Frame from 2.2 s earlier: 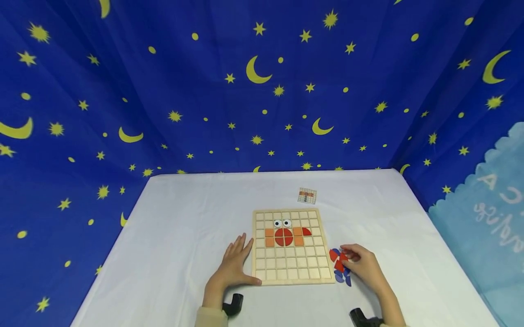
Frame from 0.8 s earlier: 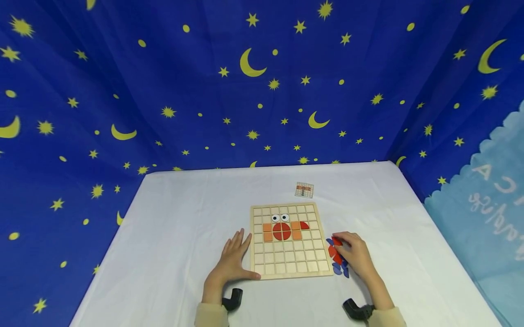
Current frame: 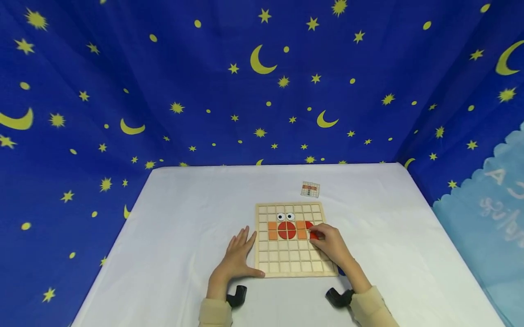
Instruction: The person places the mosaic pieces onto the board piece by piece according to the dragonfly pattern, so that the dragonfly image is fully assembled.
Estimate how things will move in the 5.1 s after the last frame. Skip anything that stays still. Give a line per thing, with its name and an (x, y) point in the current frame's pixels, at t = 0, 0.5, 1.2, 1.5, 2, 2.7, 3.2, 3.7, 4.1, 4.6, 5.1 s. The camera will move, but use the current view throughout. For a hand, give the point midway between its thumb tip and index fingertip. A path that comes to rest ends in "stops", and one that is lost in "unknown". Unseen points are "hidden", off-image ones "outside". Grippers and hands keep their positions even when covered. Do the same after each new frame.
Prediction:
red quarter-circle tile: (338, 251) (338, 251) (338, 251) (338, 252) (338, 245) (338, 246) (340, 242) (294, 227) (268, 224) (264, 226) (263, 225)
right hand: (307, 235) (307, 235) (338, 240) (334, 249) (335, 244) (337, 248) (337, 244) (292, 228) (266, 224) (261, 227) (262, 224)

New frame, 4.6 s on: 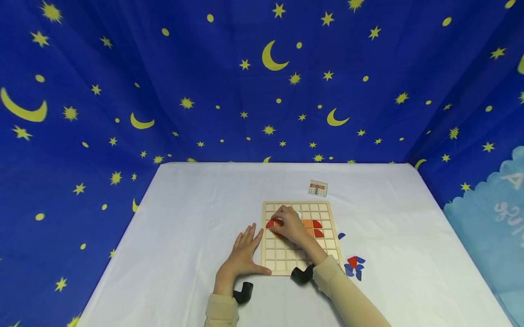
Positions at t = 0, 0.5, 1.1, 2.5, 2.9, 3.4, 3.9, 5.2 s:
red quarter-circle tile: (353, 262) (353, 262) hidden (362, 259) (354, 254) (350, 255) (349, 252) (319, 235)
right hand: (268, 225) (270, 223) (340, 244) (364, 258) (357, 262) (351, 255) (347, 252) (316, 234)

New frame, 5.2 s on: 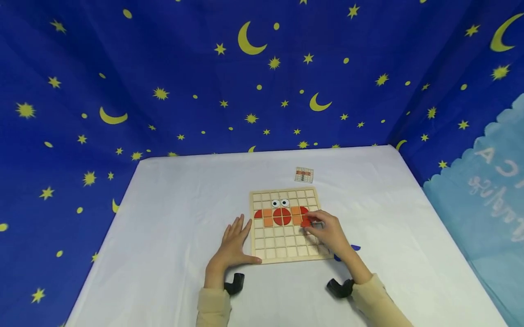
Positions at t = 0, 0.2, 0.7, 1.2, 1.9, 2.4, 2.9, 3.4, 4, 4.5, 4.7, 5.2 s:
red quarter-circle tile: (305, 223) (278, 220) (261, 222) stops
blue semicircle tile: (329, 220) (329, 220) (329, 220) (329, 220) (329, 220) (328, 220) (331, 222) (330, 228) (329, 224) (292, 230) (289, 229) (287, 230)
right hand: (302, 222) (276, 219) (257, 221) (254, 225) (262, 221) (323, 214) (327, 220) (328, 227) (324, 224) (287, 230) (283, 229) (282, 230)

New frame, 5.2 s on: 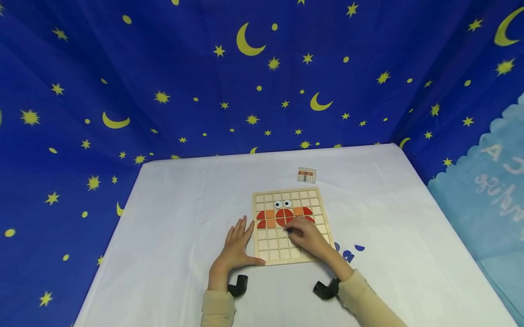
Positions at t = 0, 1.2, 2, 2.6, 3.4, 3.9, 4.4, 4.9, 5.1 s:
blue semicircle tile: (359, 248) (360, 249) (353, 246) (340, 234) (293, 242) stops
blue semicircle tile: (337, 246) (337, 246) (337, 246) (337, 246) (337, 246) (337, 246) (337, 246) (339, 243) (344, 237)
right hand: (284, 231) (361, 251) (349, 246) (333, 234) (288, 242) (290, 241) (334, 244) (335, 241) (340, 236)

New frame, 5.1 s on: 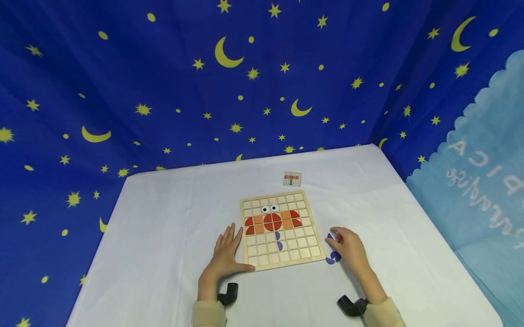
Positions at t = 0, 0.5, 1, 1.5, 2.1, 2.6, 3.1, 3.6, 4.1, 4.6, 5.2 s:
blue semicircle tile: (330, 237) (327, 237) (325, 237) (293, 233) (271, 236) stops
blue semicircle tile: hidden hidden hidden hidden hidden hidden hidden (339, 256) (340, 251) (340, 255) (289, 247)
right hand: (326, 236) (327, 236) (321, 235) (289, 231) (266, 236) (266, 236) (300, 231) (334, 253) (335, 252) (337, 254) (286, 247)

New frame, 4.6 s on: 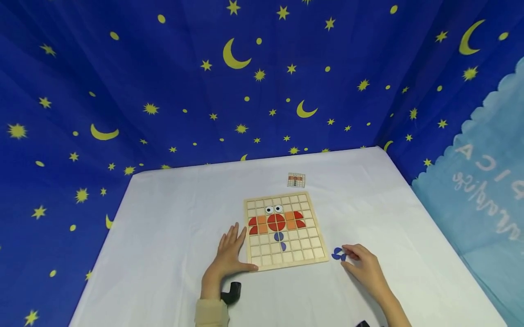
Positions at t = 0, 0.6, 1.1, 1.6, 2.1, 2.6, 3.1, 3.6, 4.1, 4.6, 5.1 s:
blue semicircle tile: (343, 257) (292, 248) (278, 247) stops
blue semicircle tile: (337, 251) (337, 251) (337, 251) (337, 251) (337, 250) (337, 250) (333, 248) (333, 248) (331, 242) (290, 256) (287, 256)
right hand: (340, 256) (290, 248) (273, 253) (276, 251) (322, 242) (334, 252) (333, 250) (329, 250) (324, 245) (286, 258) (282, 258)

